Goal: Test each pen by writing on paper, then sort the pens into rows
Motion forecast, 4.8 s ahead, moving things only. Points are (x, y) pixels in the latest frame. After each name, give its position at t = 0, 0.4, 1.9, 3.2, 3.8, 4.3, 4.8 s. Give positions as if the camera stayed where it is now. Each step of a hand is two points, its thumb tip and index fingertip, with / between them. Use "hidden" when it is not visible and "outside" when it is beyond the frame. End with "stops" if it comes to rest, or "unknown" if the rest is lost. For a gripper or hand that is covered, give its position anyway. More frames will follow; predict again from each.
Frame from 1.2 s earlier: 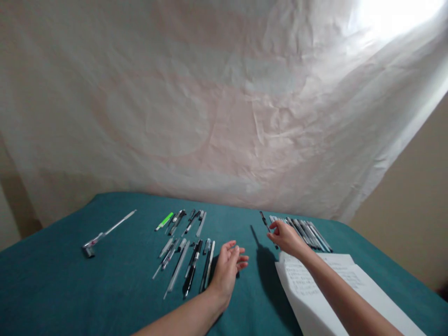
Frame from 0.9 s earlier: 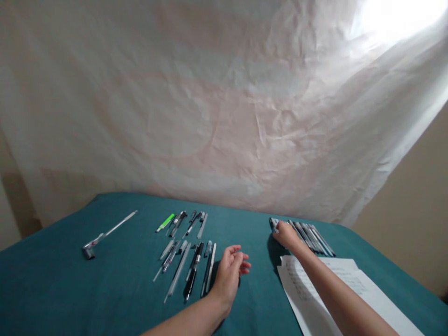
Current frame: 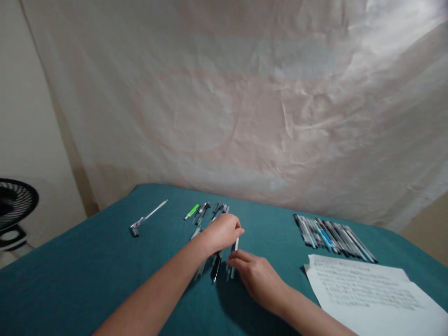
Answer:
white pen: (234, 256) (240, 253) (273, 254) (279, 255) (274, 255) (275, 257) (276, 253)
thin ink refill: (228, 269) hidden (273, 234) (307, 214) hidden hidden hidden
left hand: (244, 230)/(243, 234) (235, 245)/(235, 247) (279, 260)/(278, 261) (282, 268)/(280, 264) (274, 269)/(278, 261) stops
right hand: (242, 269)/(227, 269) (236, 276)/(232, 274) (272, 245)/(267, 242) (296, 219)/(294, 218) (250, 241)/(247, 237) (231, 249)/(227, 252) unknown

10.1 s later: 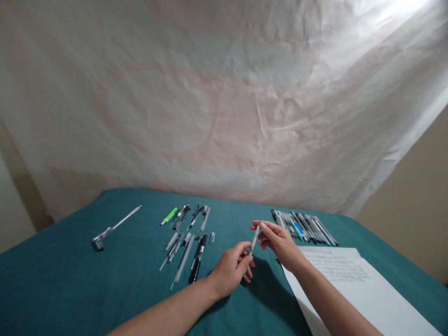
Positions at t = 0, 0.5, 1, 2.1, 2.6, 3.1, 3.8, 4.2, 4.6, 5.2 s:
white pen: (252, 246) (253, 248) (246, 242) (357, 271) (372, 282) stops
left hand: (253, 258)/(256, 248) (254, 259)/(259, 249) (247, 248)/(250, 240) (273, 294)/(275, 291) outside/(322, 307) outside/(320, 306) unknown
right hand: (264, 225)/(255, 226) (263, 226)/(263, 233) (259, 237)/(254, 224) (335, 264)/(329, 268) (345, 274)/(348, 282) (350, 277)/(353, 286) stops

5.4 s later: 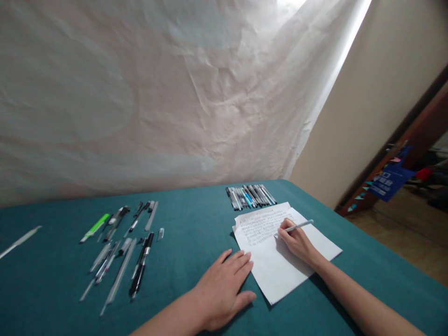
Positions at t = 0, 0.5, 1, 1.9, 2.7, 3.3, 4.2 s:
white pen: (294, 228) (297, 227) (258, 237) (215, 257) (219, 255) (214, 250) (225, 203)
clear pen cap: (161, 233) (161, 233) (172, 228) (191, 218) (201, 225) (199, 230) hidden
left hand: (257, 300)/(259, 265) (253, 299)/(255, 265) (159, 228)/(164, 230) (189, 213)/(192, 214) (199, 221)/(199, 225) (195, 223)/(196, 227) (182, 223)/(180, 222)
right hand: (281, 230)/(283, 235) (282, 229)/(286, 236) (240, 239)/(241, 239) (208, 254)/(201, 247) (211, 248)/(202, 247) (207, 251)/(201, 245) (232, 207)/(234, 209)

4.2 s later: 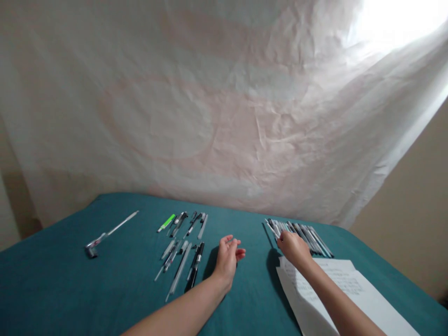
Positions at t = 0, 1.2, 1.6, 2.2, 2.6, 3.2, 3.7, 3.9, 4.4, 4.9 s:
black pen with rubber grip: (195, 266) (195, 266) (199, 268) (205, 271) (229, 270) (236, 264) (231, 266) stops
thin ink refill: (191, 266) (191, 266) (197, 263) (204, 260) (208, 259) (212, 226) (213, 222) stops
left hand: (236, 239)/(232, 238) (274, 294)/(291, 296) (224, 239)/(222, 238) unknown
right hand: (281, 239)/(283, 242) (230, 239)/(234, 245) (204, 277)/(196, 279) (211, 298)/(209, 300) (236, 286)/(232, 288) (245, 277)/(240, 276) (240, 282)/(238, 283) stops

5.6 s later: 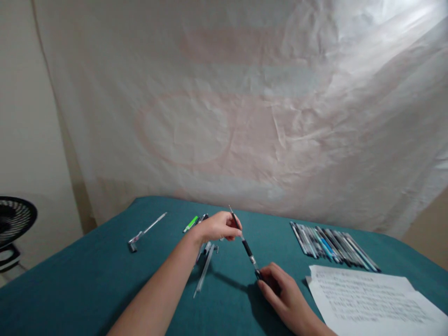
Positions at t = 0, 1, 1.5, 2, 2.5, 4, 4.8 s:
small silver pen tip: (216, 249) hidden hidden hidden (245, 218) (255, 230) (253, 230)
left hand: (244, 236)/(242, 232) (218, 247)/(220, 246) (218, 247)/(223, 249) (226, 248)/(229, 251) (246, 222)/(245, 222) (254, 233)/(253, 231) (252, 229)/(250, 224)

